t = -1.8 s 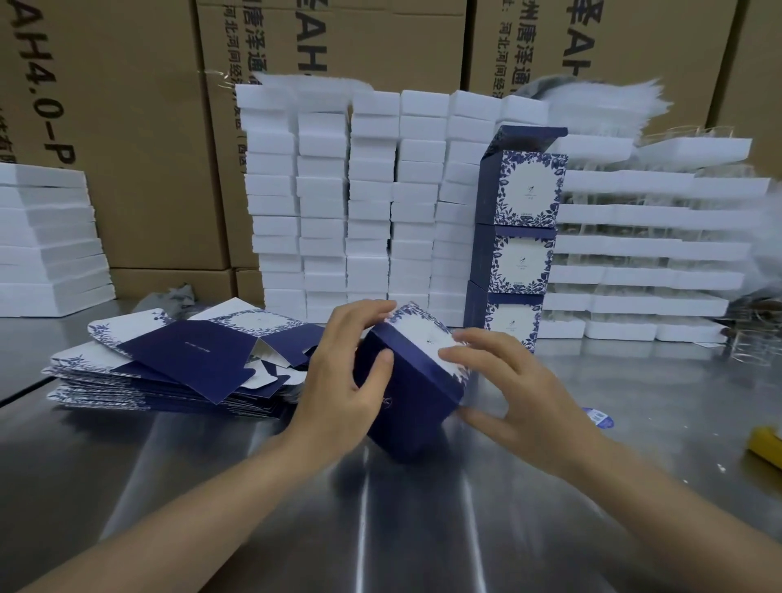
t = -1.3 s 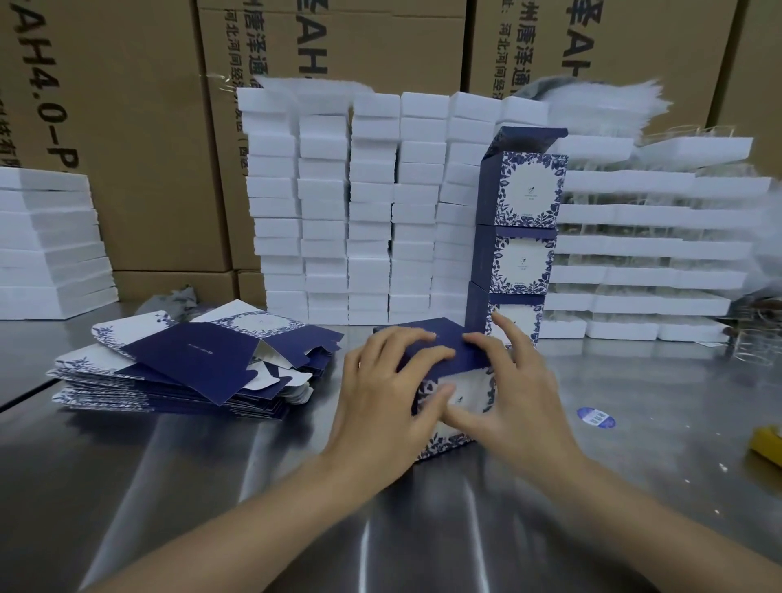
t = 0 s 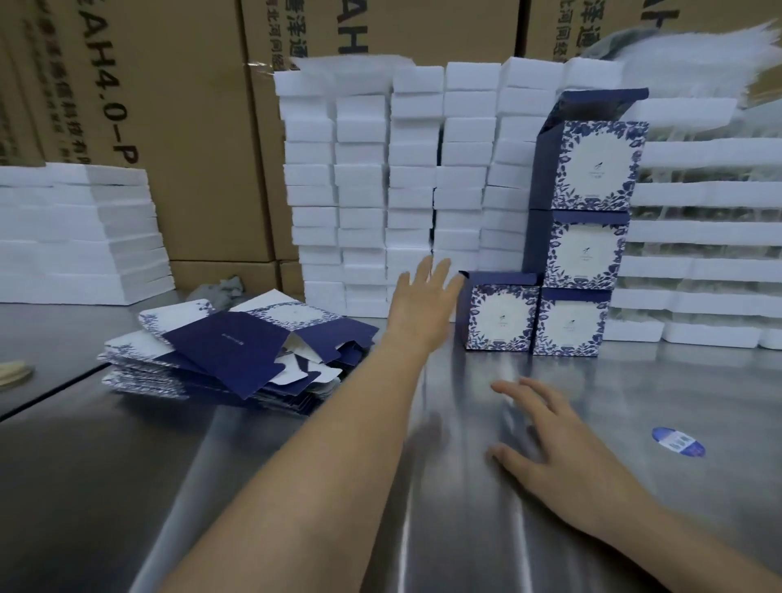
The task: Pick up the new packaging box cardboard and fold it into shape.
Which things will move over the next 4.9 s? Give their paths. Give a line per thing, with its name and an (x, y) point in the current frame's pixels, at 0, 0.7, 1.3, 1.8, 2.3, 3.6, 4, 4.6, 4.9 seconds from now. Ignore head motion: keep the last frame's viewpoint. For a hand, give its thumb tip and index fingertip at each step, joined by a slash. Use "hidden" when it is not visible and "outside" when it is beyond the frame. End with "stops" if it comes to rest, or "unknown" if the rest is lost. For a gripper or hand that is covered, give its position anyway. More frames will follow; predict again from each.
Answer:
navy and white floral gift box cardboard: (254, 339) (265, 322) (416, 266) (498, 351) (499, 339) (458, 332) (450, 330) (426, 336) (455, 327)
left hand: (434, 314)/(453, 271) (274, 328)/(256, 319) (369, 307)/(367, 220) (399, 400)/(468, 318) (444, 351)/(436, 297) (396, 328)/(352, 364) (372, 308)/(385, 312) (383, 353)/(403, 358) (399, 350)/(345, 292)
right hand: (494, 449)/(492, 384) (490, 442)/(481, 400) (524, 371)/(496, 355) (550, 324)/(471, 344) (558, 318)/(513, 328) (538, 335)/(515, 311) (638, 280)/(520, 297) (441, 432)/(489, 306) (533, 351)/(544, 305)

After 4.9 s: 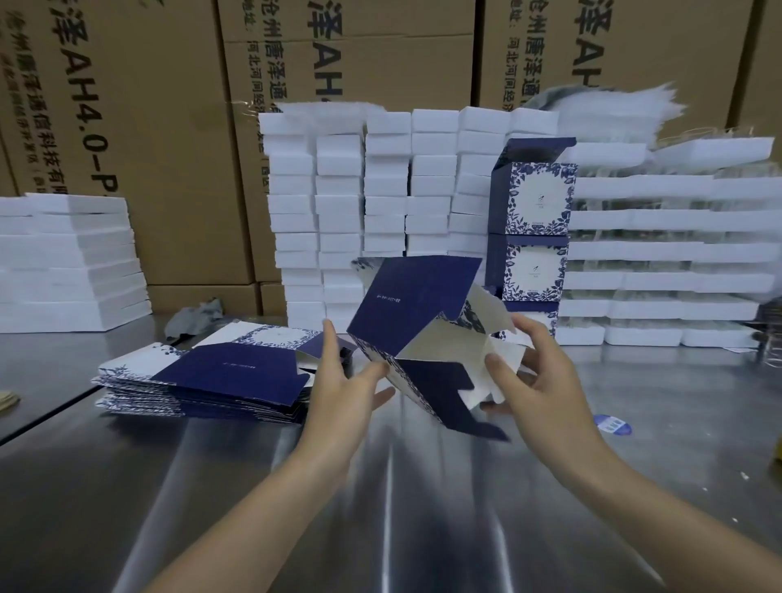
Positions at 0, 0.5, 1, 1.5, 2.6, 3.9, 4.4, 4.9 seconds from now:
navy and white floral gift box cardboard: (428, 336) (424, 362) (420, 351) (422, 352) (438, 334) (424, 338) (446, 326) (486, 311)
left hand: (383, 358)/(333, 311) (376, 318)/(374, 321) (350, 325)/(368, 309) (385, 353)/(364, 302) (406, 383)/(451, 404) (394, 391)/(420, 396) (420, 363)/(425, 371) (442, 383)/(433, 418)
right hand: (490, 353)/(496, 316) (467, 365)/(475, 328) (493, 376)/(484, 325) (463, 372)/(512, 314) (442, 385)/(458, 421) (462, 359)/(451, 380) (479, 372)/(483, 391) (450, 383)/(461, 408)

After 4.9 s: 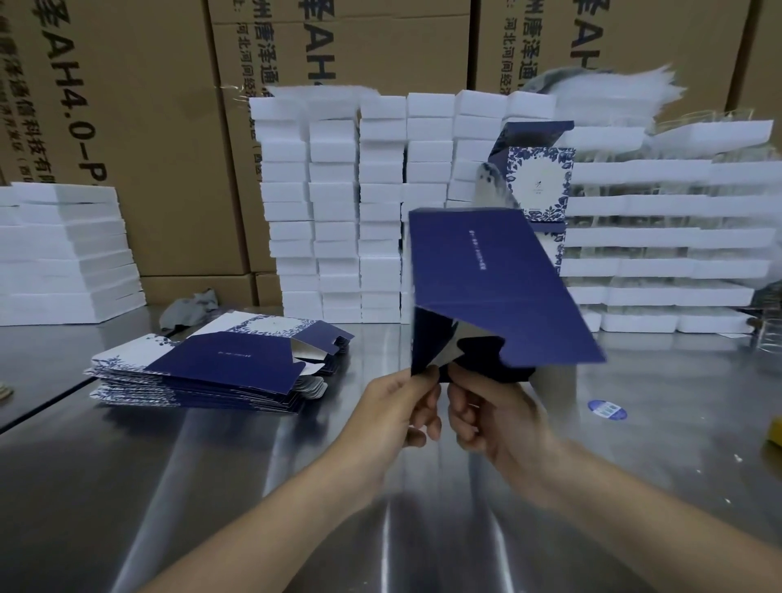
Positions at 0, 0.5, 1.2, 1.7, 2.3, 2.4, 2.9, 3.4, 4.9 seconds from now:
navy and white floral gift box cardboard: (483, 297) (463, 301) (425, 313) (447, 380) (439, 381) (422, 378) (400, 316) (448, 324) (449, 349)
left hand: (438, 369)/(429, 405) (430, 367)/(430, 398) (432, 371)/(422, 362) (400, 363)/(419, 317) (401, 376)/(403, 336) (370, 369)/(372, 331) (387, 361)/(389, 356) (409, 368)/(439, 423) (447, 402)/(408, 302)
right hand: (447, 370)/(457, 395) (466, 355)/(475, 391) (481, 345)/(480, 385) (491, 363)/(496, 344) (467, 366)/(461, 352) (453, 378)/(453, 334) (401, 407)/(397, 442) (433, 383)/(435, 422) (498, 336)/(516, 364)

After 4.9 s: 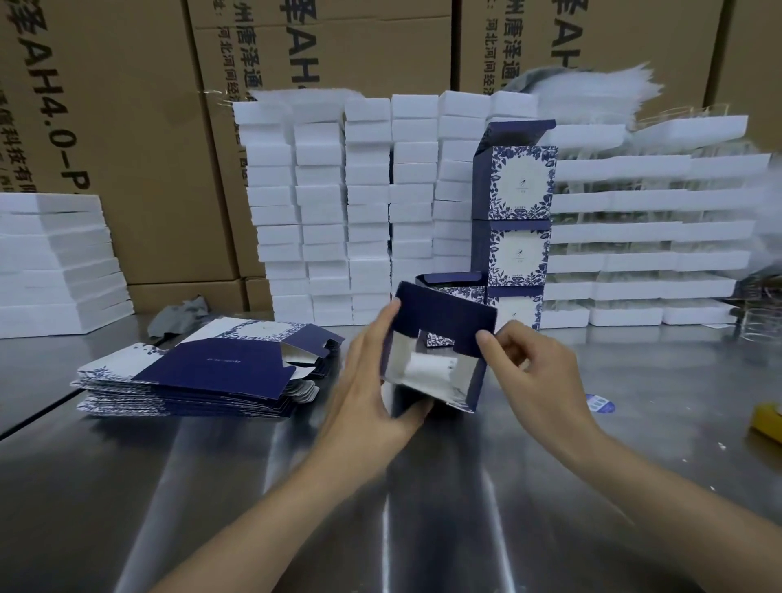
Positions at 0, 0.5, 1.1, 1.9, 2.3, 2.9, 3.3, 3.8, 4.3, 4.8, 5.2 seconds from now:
navy and white floral gift box cardboard: (437, 348) (441, 360) (416, 347) (436, 350) (444, 333) (435, 327) (442, 323) (395, 347) (418, 369) (429, 383) (425, 379)
left hand: (437, 401)/(395, 303) (435, 409)/(428, 342) (406, 371)/(370, 311) (405, 376)/(376, 337) (409, 383)/(420, 413) (427, 378)/(420, 412) (415, 376)/(409, 404) (389, 362)/(369, 345) (380, 368)/(389, 370) (417, 370)/(417, 352) (412, 393)/(400, 358)
right hand: (485, 334)/(504, 362) (479, 371)/(458, 327) (439, 380)/(469, 320) (443, 371)/(451, 353) (447, 369)/(461, 353) (437, 380)/(441, 403) (435, 383)/(447, 404) (429, 397)/(436, 421) (451, 378)/(461, 324) (449, 377)/(465, 332) (437, 397)/(463, 328)

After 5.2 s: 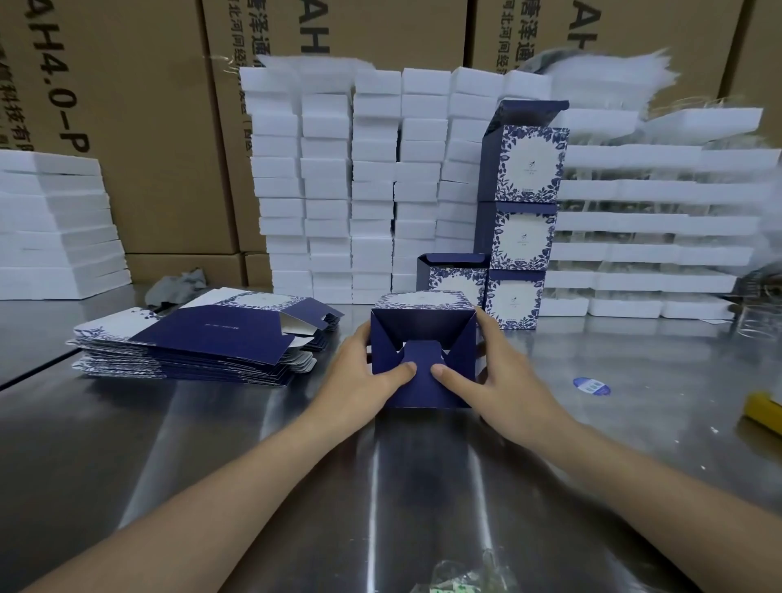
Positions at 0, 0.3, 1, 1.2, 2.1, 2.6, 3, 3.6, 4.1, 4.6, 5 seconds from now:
navy and white floral gift box cardboard: (424, 351) (425, 351) (420, 314) (425, 316) (516, 360) (466, 327) (452, 328) (443, 330) (444, 305) (446, 304) (436, 294)
left hand: (410, 365)/(400, 329) (414, 363)/(402, 326) (389, 318)/(391, 308) (379, 319)/(388, 341) (481, 387)/(495, 345) (412, 338)/(423, 289) (451, 383)/(466, 323) (399, 330)/(404, 321) (404, 324)/(411, 366) (405, 338)/(424, 410) (403, 334)/(431, 396)
right hand: (436, 367)/(465, 301) (435, 367)/(464, 304) (434, 360)/(464, 299) (459, 315)/(470, 299) (480, 349)/(487, 329) (460, 327)/(462, 325) (463, 315)/(450, 306) (424, 368)/(412, 314) (420, 332)/(397, 392) (420, 347)/(417, 401) (425, 344)/(423, 396)

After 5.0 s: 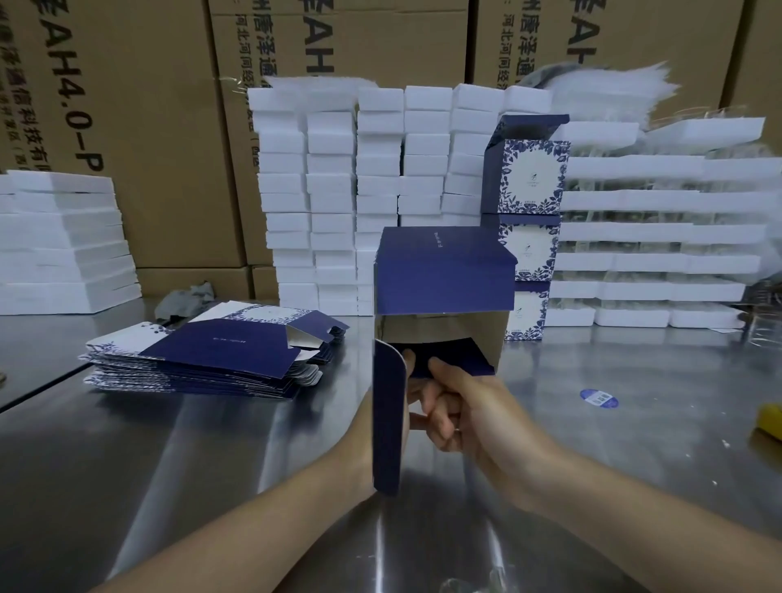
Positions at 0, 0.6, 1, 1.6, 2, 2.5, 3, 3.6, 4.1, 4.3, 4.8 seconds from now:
navy and white floral gift box cardboard: (440, 308) (416, 308) (433, 352) (466, 296) (449, 310) (438, 301) (450, 310) (426, 306) (438, 311) (432, 374) (434, 383)
left hand: (408, 348)/(436, 411) (383, 350)/(419, 357) unknown
right hand: (429, 358)/(428, 410) (441, 340)/(434, 359) (456, 349)/(461, 293) (480, 335)/(474, 354) (441, 349)/(429, 391) (438, 357)/(465, 407) (461, 351)/(481, 392) (434, 358)/(451, 386) (459, 346)/(472, 293) (473, 329)/(478, 339) (471, 330)/(470, 304)

